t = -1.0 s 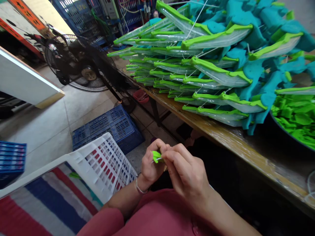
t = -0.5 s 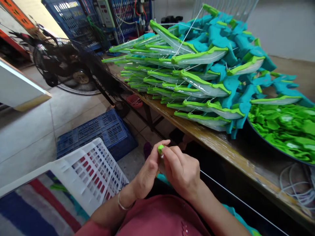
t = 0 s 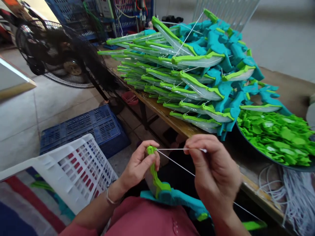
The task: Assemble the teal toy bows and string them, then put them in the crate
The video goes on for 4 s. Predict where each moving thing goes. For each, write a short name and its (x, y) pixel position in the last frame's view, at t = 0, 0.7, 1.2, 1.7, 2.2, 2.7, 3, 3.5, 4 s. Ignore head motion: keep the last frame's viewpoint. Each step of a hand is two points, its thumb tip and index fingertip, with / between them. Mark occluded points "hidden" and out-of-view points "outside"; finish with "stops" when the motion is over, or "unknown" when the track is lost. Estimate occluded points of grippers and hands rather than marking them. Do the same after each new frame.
teal and green toy bow: (173, 197) (173, 200) (171, 199) (167, 198) (168, 200) (162, 198) (163, 198) (171, 199) (181, 203)
white bow string: (185, 169) (220, 196) (221, 202) (213, 195) (212, 197) (207, 192) (205, 189) (211, 191) (190, 176)
left hand: (154, 155)/(158, 146) (155, 159)/(159, 161) (160, 158)/(158, 163) (160, 157)/(159, 160) (160, 156)/(159, 160) (158, 154)/(158, 161) (158, 153)/(157, 160) (159, 153)/(159, 160) (162, 155)/(159, 162)
right hand: (189, 151)/(188, 153) (161, 156)/(162, 161) (165, 159)/(158, 161) (165, 159)/(160, 162) (164, 156)/(163, 159) (163, 159)/(159, 159) (167, 158)/(164, 159) (161, 159)/(158, 157) (180, 167)/(179, 172)

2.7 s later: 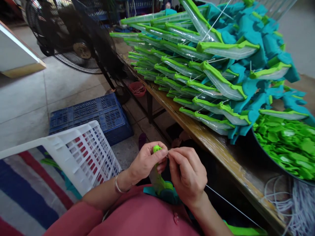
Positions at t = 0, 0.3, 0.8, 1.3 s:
teal and green toy bow: (168, 195) (169, 194) (178, 197) (187, 202)
white bow string: (219, 196) (217, 193) (223, 196) (199, 177)
right hand: (171, 155)/(168, 155) (175, 155)/(173, 156) (169, 155)/(167, 153) (189, 166)/(188, 171)

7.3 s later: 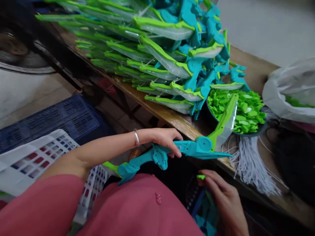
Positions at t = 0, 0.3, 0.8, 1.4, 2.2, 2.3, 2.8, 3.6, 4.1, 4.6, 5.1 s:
teal and green toy bow: (161, 153) (166, 156) (161, 153) (161, 155) (166, 143) (168, 142) (170, 142) (167, 144) (169, 143) (169, 147) (168, 149)
small green plastic cap: (201, 177) (172, 170) (162, 158) (167, 151) (172, 152) (176, 149) (177, 147) (174, 152) (171, 149) (170, 153) (170, 154)
left hand: (182, 159)/(180, 151) (187, 160)/(184, 156) (174, 150)/(183, 148) (163, 151)/(165, 148) (175, 145)/(173, 143) (176, 146)/(174, 143) (179, 152)/(174, 142) (173, 151)/(169, 141) (170, 149)/(168, 142) (168, 153)/(166, 148) (171, 151)/(166, 149)
right hand: (206, 177)/(201, 173) (176, 175)/(174, 176) (164, 163)/(162, 162) (169, 155)/(168, 155) (174, 158)/(172, 152) (177, 156)/(175, 150) (178, 155)/(176, 149) (172, 154)/(175, 147) (170, 152)/(174, 149) (168, 156)/(170, 151) (168, 157)/(168, 148)

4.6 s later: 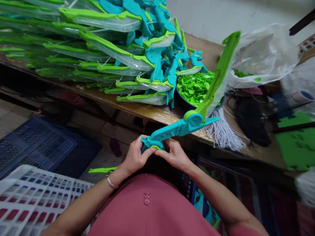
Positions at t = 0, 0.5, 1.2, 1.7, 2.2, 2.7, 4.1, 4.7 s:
teal and green toy bow: (153, 143) (153, 144) (118, 144) (67, 144) (120, 151) (120, 163) (137, 177) (143, 173)
small green plastic cap: hidden hidden hidden hidden (180, 112) (145, 145) (141, 172) (145, 166)
right hand: (153, 151)/(155, 146) (154, 152)/(152, 144) (203, 115)/(199, 114) (207, 100)/(206, 100) (183, 108)/(179, 107) (147, 145)/(149, 142) (144, 182)/(142, 177) (146, 183)/(143, 166)

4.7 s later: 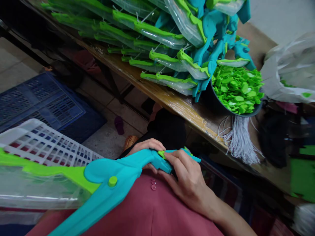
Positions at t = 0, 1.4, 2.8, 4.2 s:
teal and green toy bow: (158, 161) (159, 170) (155, 145) (153, 148)
small green plastic cap: (162, 155) (162, 164) (157, 145) (150, 151)
white bow string: hidden hidden (224, 129) (188, 124)
left hand: (159, 178)/(164, 152) (158, 191)/(166, 166) (150, 135)/(154, 139) (148, 141)/(156, 135)
right hand: (161, 171)/(161, 154) (162, 178)/(171, 175) (223, 133)/(222, 133) (164, 151)/(160, 152)

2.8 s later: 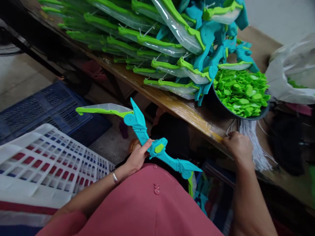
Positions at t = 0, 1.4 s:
small green plastic cap: (159, 149) (152, 154)
white bow string: (229, 131) (190, 127)
right hand: (227, 136)/(226, 136) (166, 154)/(163, 155)

